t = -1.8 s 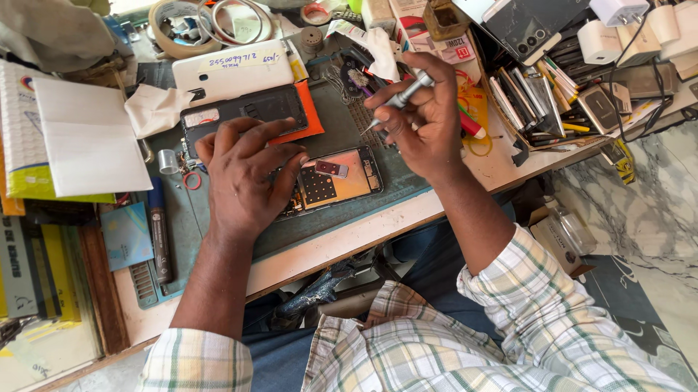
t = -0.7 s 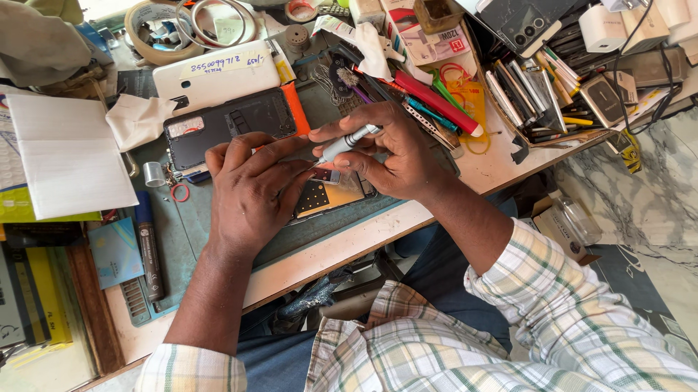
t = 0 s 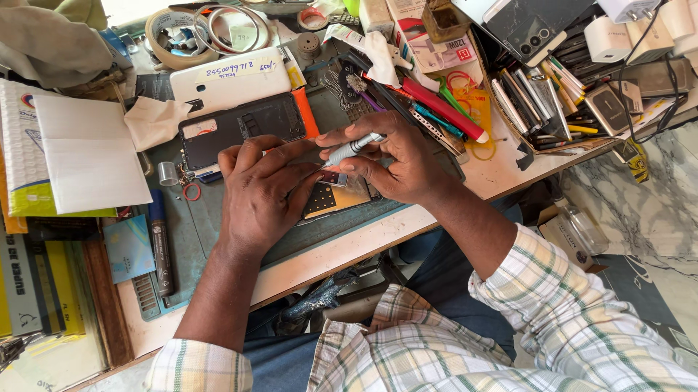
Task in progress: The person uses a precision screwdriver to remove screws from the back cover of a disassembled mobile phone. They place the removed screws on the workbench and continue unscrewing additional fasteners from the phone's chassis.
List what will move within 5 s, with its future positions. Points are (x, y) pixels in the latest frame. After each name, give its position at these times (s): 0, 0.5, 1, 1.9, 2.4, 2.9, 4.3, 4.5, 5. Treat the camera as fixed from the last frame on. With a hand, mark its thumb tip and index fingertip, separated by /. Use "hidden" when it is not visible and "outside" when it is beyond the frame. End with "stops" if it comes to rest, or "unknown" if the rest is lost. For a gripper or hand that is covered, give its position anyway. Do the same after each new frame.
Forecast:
silver precision screwdriver: (348, 150) (343, 152) (418, 155) (395, 184) (398, 191) (391, 192) (396, 170) (369, 96) (305, 73)
left hand: (320, 179)/(313, 170) (319, 181)/(313, 167) (276, 151)/(254, 113) (266, 164)/(272, 148) (267, 166)/(274, 152) (265, 165)/(271, 152) (261, 163)/(264, 145) (241, 154)/(243, 137) (212, 143)/(214, 126)
right hand: (347, 165)/(351, 133) (345, 168)/(344, 136) (409, 167)/(424, 122) (389, 201)/(385, 160) (382, 204)/(383, 168) (385, 199)/(381, 165) (384, 182)/(380, 135) (355, 118)/(357, 59) (294, 94)/(292, 39)

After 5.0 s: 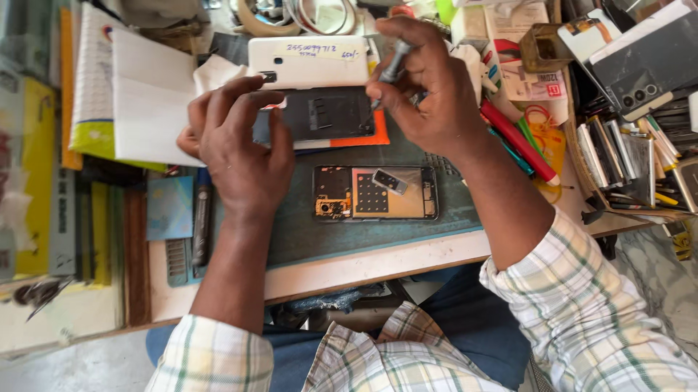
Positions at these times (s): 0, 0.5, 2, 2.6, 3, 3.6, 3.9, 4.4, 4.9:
silver precision screwdriver: (390, 70) (390, 66) (385, 74) (387, 72) (368, 90) stops
left hand: (274, 117)/(281, 100) (273, 117)/(282, 106) (276, 116)/(281, 115) (307, 132)/(305, 120) (346, 160)/(335, 133) (336, 152)/(328, 142) (334, 144)/(328, 135) (338, 152)/(334, 140) (335, 153)/(330, 143)
right hand: (371, 88)/(390, 32) (371, 83)/(389, 26) (367, 89)/(378, 32) (368, 88)/(388, 31) (354, 103)/(372, 48) (355, 101)/(374, 45) (358, 101)/(378, 45) (356, 102)/(376, 45) (354, 104)/(372, 49)

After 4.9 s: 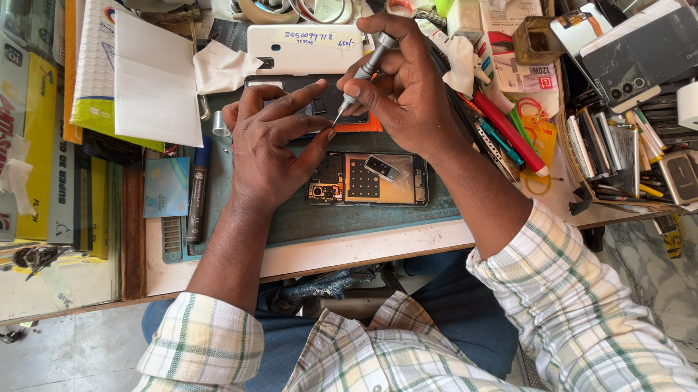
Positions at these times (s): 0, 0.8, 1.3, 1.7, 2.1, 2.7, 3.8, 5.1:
silver precision screwdriver: (363, 74) (355, 81) (357, 78) (358, 81) (358, 78) (329, 165) (328, 176) (332, 177)
left hand: (331, 137)/(326, 127) (315, 130)/(316, 125) (316, 130)/(317, 123) (316, 129)/(316, 124) (320, 121)/(320, 114) (264, 97)/(264, 101) (270, 102)/(270, 105) (274, 105)/(273, 107)
right hand: (350, 88)/(369, 32) (348, 97)/(361, 36) (351, 94)/(366, 35) (346, 99)/(363, 47) (352, 92)/(368, 38) (324, 184)/(303, 146) (323, 205)/(301, 169) (325, 207)/(305, 172)

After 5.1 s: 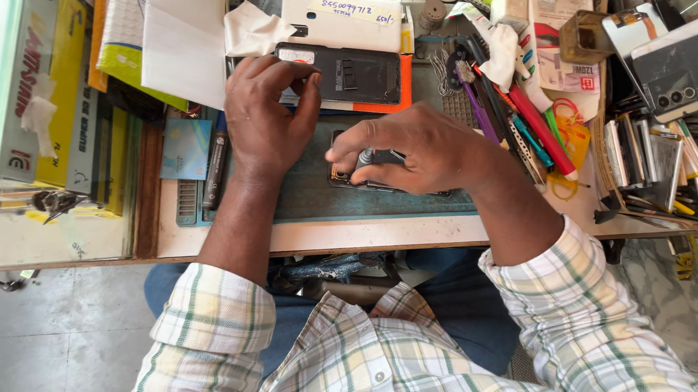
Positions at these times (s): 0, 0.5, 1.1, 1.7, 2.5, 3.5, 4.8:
silver precision screwdriver: (365, 157) (364, 156) (408, 69) (397, 78) (395, 80) (388, 94) (381, 100)
left hand: (309, 76)/(308, 78) (312, 78)/(309, 80) (335, 98)/(331, 93) (344, 113)/(345, 104) (350, 115)/(348, 106) (305, 78)/(307, 75) (307, 78)/(308, 77)
right hand: (354, 187)/(338, 149) (357, 189)/(341, 151) (382, 86)/(403, 27) (371, 94)/(394, 40) (368, 99)/(390, 39) (364, 115)/(368, 61) (359, 120)/(358, 70)

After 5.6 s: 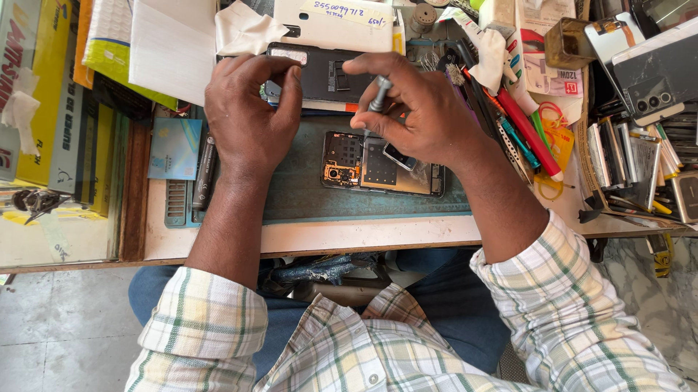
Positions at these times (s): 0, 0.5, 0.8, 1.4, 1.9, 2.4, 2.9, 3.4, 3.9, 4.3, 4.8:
silver precision screwdriver: (377, 100) (390, 88) (392, 85) (390, 78) (391, 77) (396, 75) (388, 83) (386, 85) (384, 86) (384, 85) (377, 95)
left hand: (293, 70)/(294, 72) (350, 144)/(352, 121) (355, 138)/(352, 124) (343, 106)/(343, 103) (346, 109)/(345, 103) (350, 112)/(352, 99) (325, 89)/(332, 87) (323, 90)/(330, 86) stops
right hand: (355, 122)/(354, 64) (367, 101)/(384, 47) (369, 100)/(387, 46) (375, 93)/(401, 39) (371, 95)/(396, 44) (370, 97)/(398, 40) (368, 103)/(383, 45) (364, 111)/(371, 48) (363, 111)/(373, 51) (363, 111)/(372, 52) (360, 119)/(357, 60)

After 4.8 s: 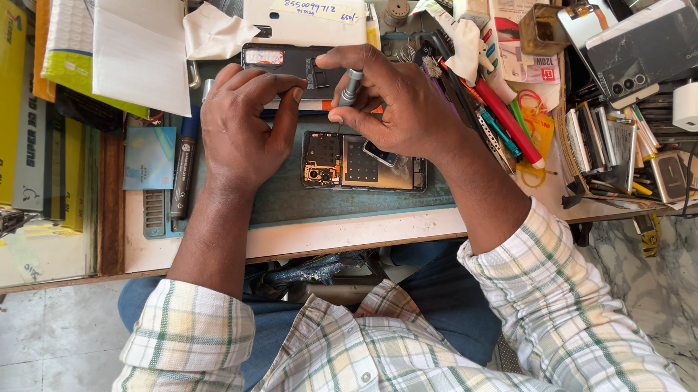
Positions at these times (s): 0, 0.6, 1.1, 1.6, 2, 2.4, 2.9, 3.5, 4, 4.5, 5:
silver precision screwdriver: (349, 93) (348, 95) (349, 87) (351, 81) (351, 83) (349, 83) (344, 89) (341, 103) (348, 99) (350, 99) (346, 107)
right hand: (334, 118)/(325, 57) (332, 118)/(324, 59) (327, 112)/(332, 44) (328, 98)/(340, 27) (328, 99)/(338, 23) (328, 102)/(335, 28) (321, 116)/(326, 49) (335, 127)/(318, 80) (337, 130)/(323, 76) (332, 129)/(321, 77) (338, 130)/(323, 89)

